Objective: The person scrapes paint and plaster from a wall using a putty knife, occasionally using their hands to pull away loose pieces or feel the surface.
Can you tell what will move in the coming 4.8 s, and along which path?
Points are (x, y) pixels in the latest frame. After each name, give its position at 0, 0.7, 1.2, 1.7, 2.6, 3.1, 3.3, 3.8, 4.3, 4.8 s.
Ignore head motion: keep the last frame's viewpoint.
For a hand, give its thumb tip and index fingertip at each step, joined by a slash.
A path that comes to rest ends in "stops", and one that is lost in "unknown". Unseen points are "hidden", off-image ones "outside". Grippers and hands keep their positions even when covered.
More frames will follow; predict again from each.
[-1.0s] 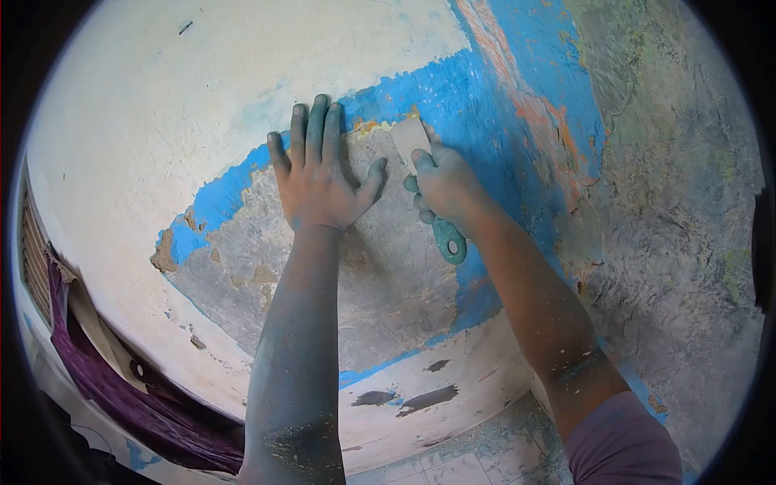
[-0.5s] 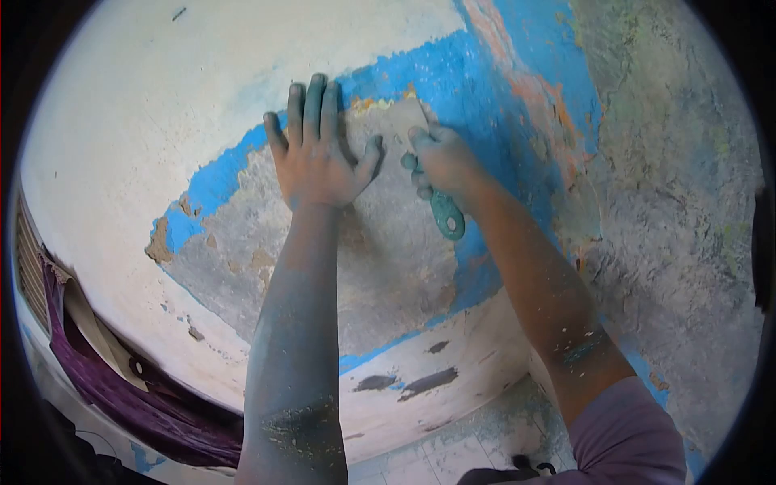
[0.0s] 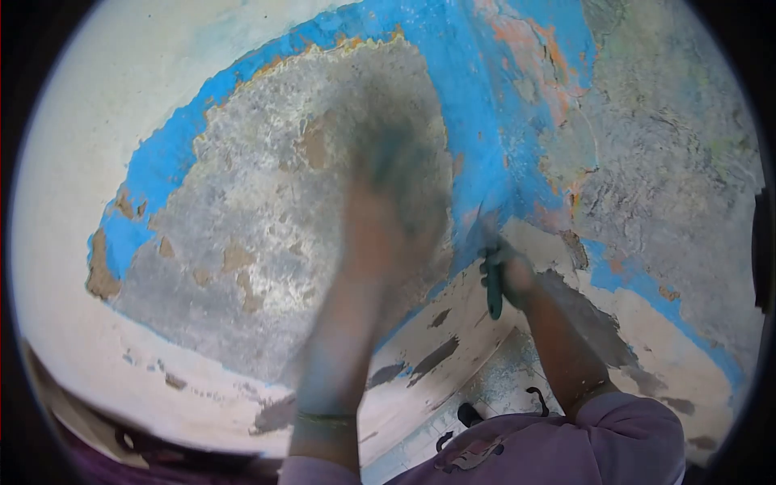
putty knife with teal handle: (491, 259) (460, 334) (443, 312) (435, 312) (440, 303) (447, 295) (444, 292) (439, 301) (443, 303) (455, 285)
left hand: (431, 192)/(421, 143) (461, 352)/(469, 344) (442, 332)/(447, 328) (434, 328)/(443, 326) (450, 321)/(461, 321) (441, 321)/(448, 320) (436, 314)/(443, 313) (443, 328)/(449, 324) (445, 332)/(449, 330) (452, 313)/(457, 311)
right hand: (492, 254)/(482, 239) (457, 336)/(466, 309) (438, 307)/(444, 285) (436, 297)/(433, 293) (441, 288)/(438, 289) (446, 286)/(444, 284) (442, 281)/(444, 277) (442, 286)/(451, 270) (442, 291)/(446, 282) (457, 272)/(457, 271)

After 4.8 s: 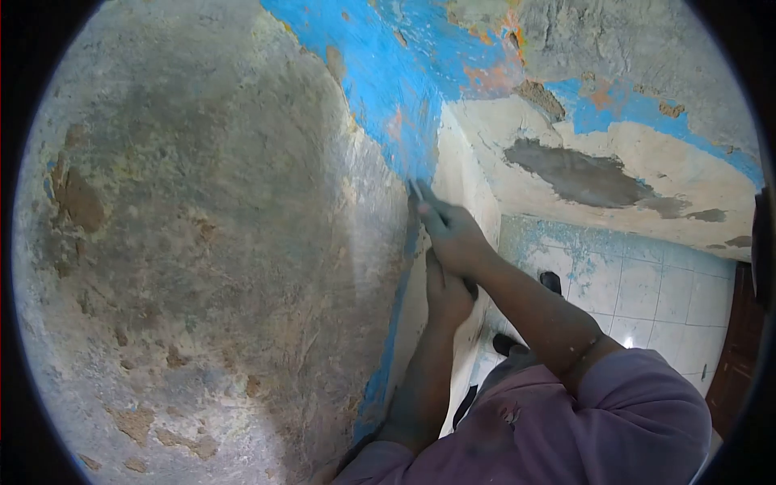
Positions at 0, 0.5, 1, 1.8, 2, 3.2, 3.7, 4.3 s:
putty knife with teal handle: (429, 222) (425, 248) (426, 254) (436, 265) (412, 267) (418, 373) (393, 439) (374, 454)
left hand: (447, 257)/(449, 249) (451, 283)/(466, 273) (438, 280)/(428, 257) (468, 300)/(460, 282) (453, 283)/(443, 270) (464, 357)/(441, 352) (418, 438)/(419, 411) (400, 455)/(417, 442)
right hand: (422, 206)/(420, 203) (419, 240)/(415, 215) (424, 268)/(425, 219) (444, 270)/(423, 265) (428, 260)/(404, 263) (407, 376)/(414, 384) (362, 452)/(368, 457) (342, 463)/(357, 466)

